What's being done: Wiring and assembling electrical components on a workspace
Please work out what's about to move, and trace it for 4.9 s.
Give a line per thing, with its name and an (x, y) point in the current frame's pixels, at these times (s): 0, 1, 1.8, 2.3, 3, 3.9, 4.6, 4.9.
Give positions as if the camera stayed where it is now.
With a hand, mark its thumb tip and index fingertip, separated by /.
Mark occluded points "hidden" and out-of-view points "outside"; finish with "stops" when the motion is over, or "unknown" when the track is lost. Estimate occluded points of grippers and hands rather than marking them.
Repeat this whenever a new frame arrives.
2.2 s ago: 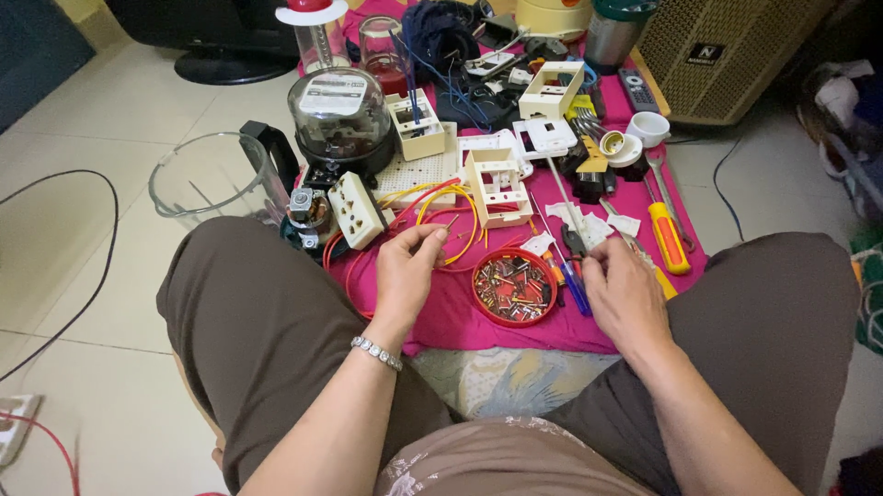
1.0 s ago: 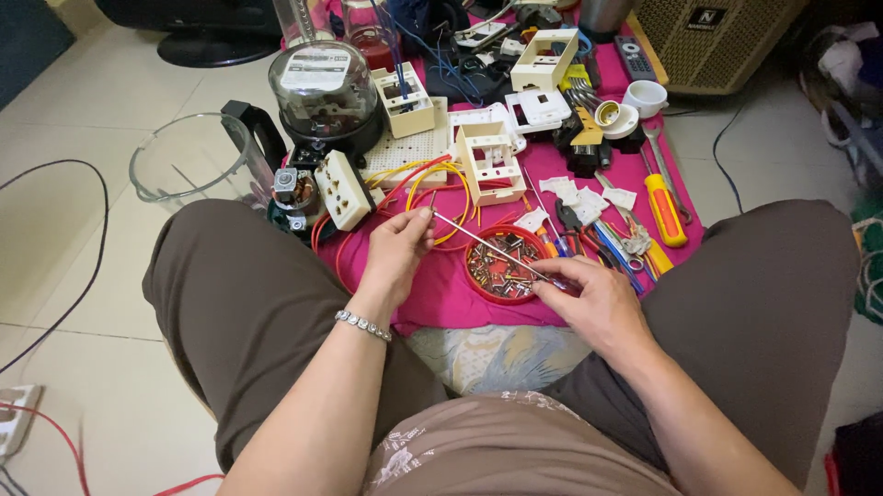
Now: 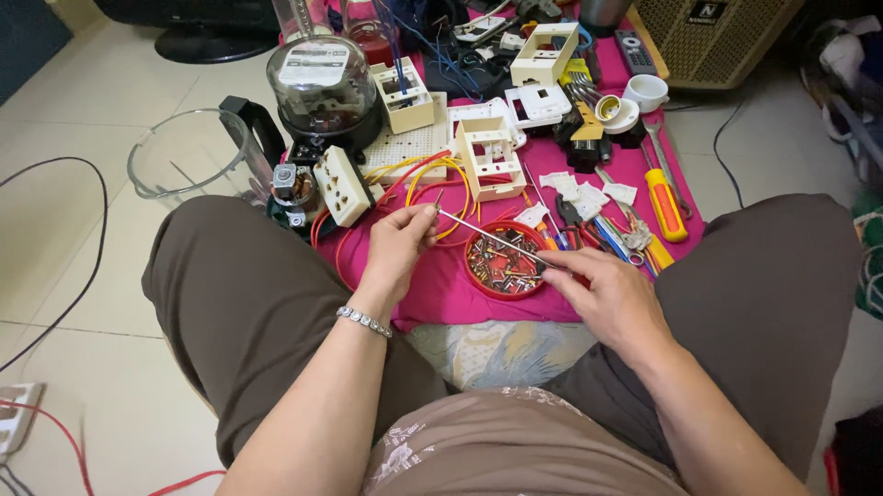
right hand: (549, 280)/(544, 263) (553, 287)/(563, 267) (564, 268)/(558, 275) (566, 269)/(563, 265) (562, 283)/(557, 258) (568, 267)/(554, 270) (562, 268)/(550, 271) (553, 276)/(545, 270)

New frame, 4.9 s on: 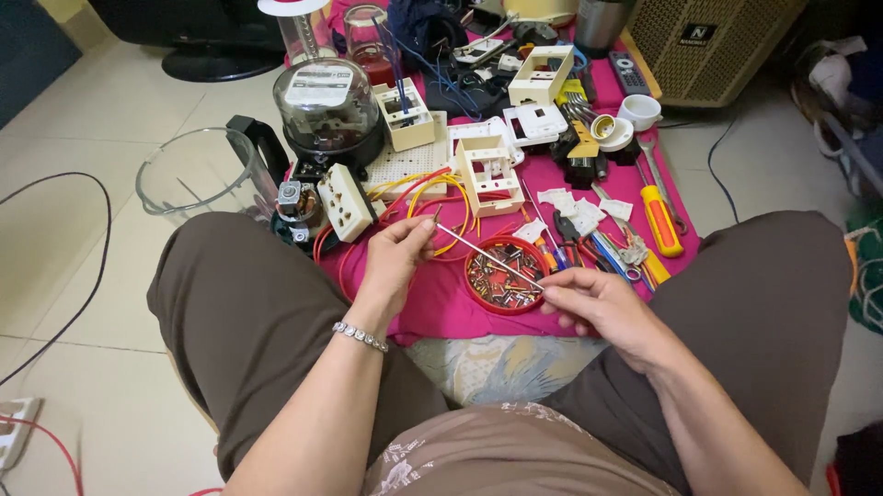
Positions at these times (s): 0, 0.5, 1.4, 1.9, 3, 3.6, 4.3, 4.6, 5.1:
long red-handled screwdriver: (521, 277) (526, 280) (525, 276) (529, 285) (525, 283) (606, 217) (582, 227) stops
red twin cord with metal plug pins: (344, 289) (342, 288) (345, 289) (346, 292) (349, 289) (340, 288) (369, 302) (372, 303) (475, 296)
left hand: (431, 224)/(433, 219) (435, 223)/(438, 218) (433, 221)/(438, 218) (436, 222)/(442, 218) (434, 217)/(441, 213) (409, 205)/(419, 202) (435, 206)/(443, 206) (455, 205)/(458, 207) (481, 211)/(483, 204)
right hand: (550, 293)/(542, 287) (558, 284)/(543, 284) (555, 298)/(543, 277) (561, 288)/(537, 284) (571, 286)/(556, 301) (615, 238)/(618, 218) (469, 249)/(479, 248) (466, 271)/(464, 263) (540, 230)/(533, 225)

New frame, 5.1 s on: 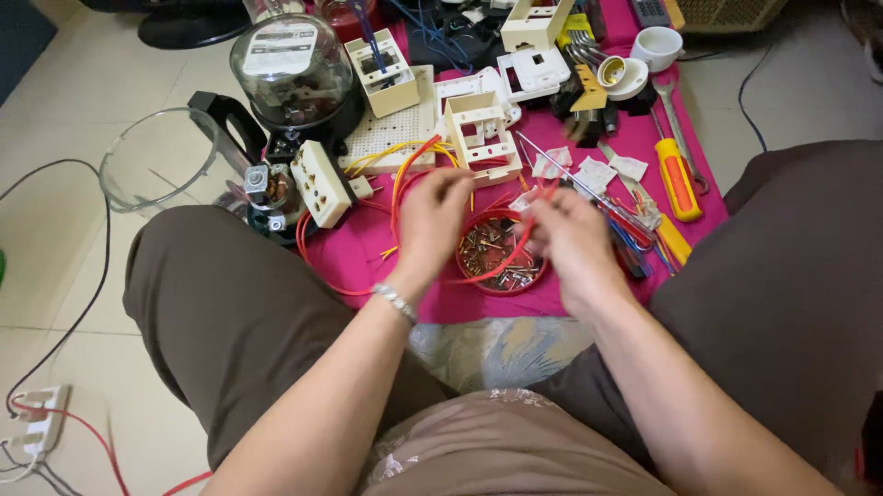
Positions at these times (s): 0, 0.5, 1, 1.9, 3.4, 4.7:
red twin cord with metal plug pins: (469, 280) (498, 292) (488, 289) (445, 322) (446, 322) (443, 330)
small white plug housing: (524, 201) (527, 199) (521, 202) (433, 205) (447, 210) (470, 218)
left hand: (470, 186)/(472, 177) (531, 203)/(528, 194) (510, 208)/(522, 195) (425, 217)/(426, 192) (429, 209)/(431, 191) (460, 226)/(460, 203)
right hand: (537, 203)/(529, 198) (558, 203)/(557, 191) (544, 190)/(545, 184) (465, 243)/(470, 239) (471, 238)/(470, 244) (476, 236)/(479, 224)

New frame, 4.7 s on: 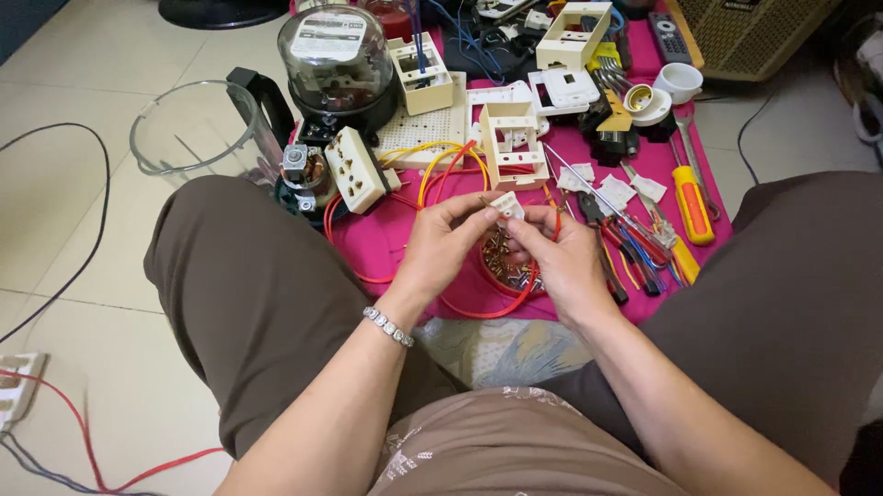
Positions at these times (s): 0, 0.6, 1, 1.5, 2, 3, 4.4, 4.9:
small white plug housing: (506, 208) (504, 209) (501, 210) (499, 211) (471, 202) (473, 205) (489, 235) (494, 230)
left hand: (499, 213)/(500, 192) (496, 220)/(496, 197) (494, 215)/(494, 200) (496, 216)/(494, 199) (463, 195)/(461, 188) (480, 210)/(478, 198) (487, 208)/(484, 209) (489, 209)/(484, 213)
right hand: (510, 226)/(511, 216) (508, 226)/(511, 214) (505, 229)/(506, 221) (504, 232)/(503, 227) (507, 223)/(522, 202) (506, 237)/(503, 241) stops

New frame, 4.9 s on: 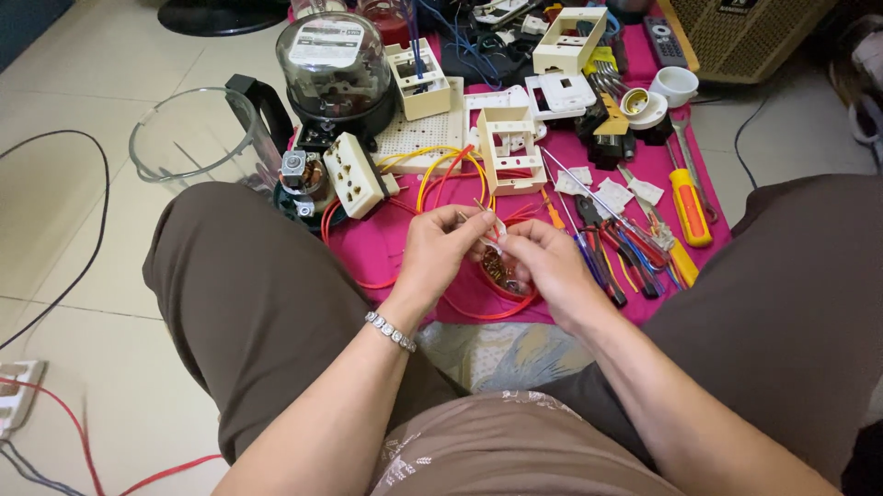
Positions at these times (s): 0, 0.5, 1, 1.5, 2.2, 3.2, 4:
red twin cord with metal plug pins: (469, 316) (471, 318) (472, 323) (470, 337) (465, 334) stops
small white plug housing: (495, 237) (492, 235) (493, 238) (487, 260) (487, 253) (489, 255) (484, 247)
left hand: (489, 216)/(485, 220) (486, 212)/(483, 218) (491, 217)/(490, 228) (493, 230)/(487, 243) (491, 226)/(488, 236) (496, 230)/(493, 234) (486, 227)/(482, 236)
right hand: (502, 240)/(502, 241) (500, 238)/(499, 234) (496, 241)/(496, 264) (485, 240)/(483, 262) (487, 248)/(486, 273) (489, 246)/(484, 264) (485, 253)/(487, 267)

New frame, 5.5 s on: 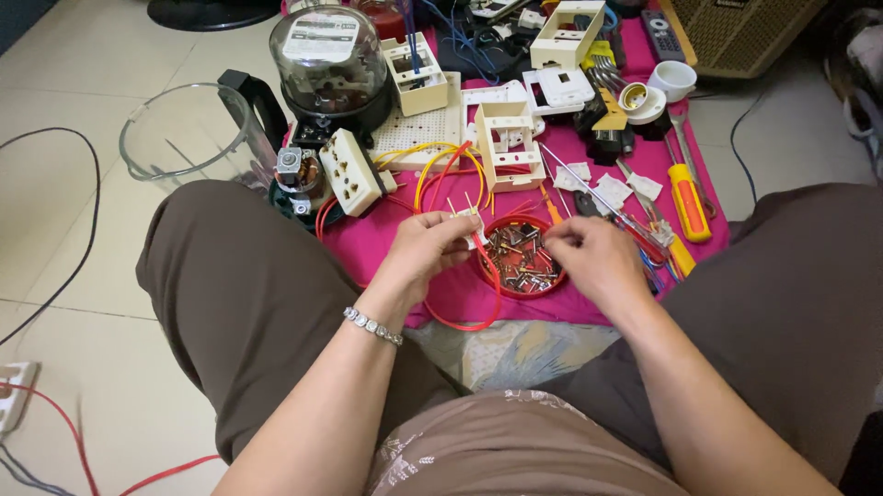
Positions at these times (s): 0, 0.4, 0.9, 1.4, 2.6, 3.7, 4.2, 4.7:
small white plug housing: (472, 230) (493, 242) (496, 249) stops
left hand: (480, 222)/(467, 231) (502, 241)/(489, 246) (502, 247)/(491, 252) stops
right hand: (553, 250)/(551, 242) (553, 277)/(537, 283) (542, 284)/(536, 279) (530, 288)/(525, 283) (519, 268)/(513, 250) (513, 266)/(508, 253) (512, 262)/(519, 248) (510, 267)/(514, 247)

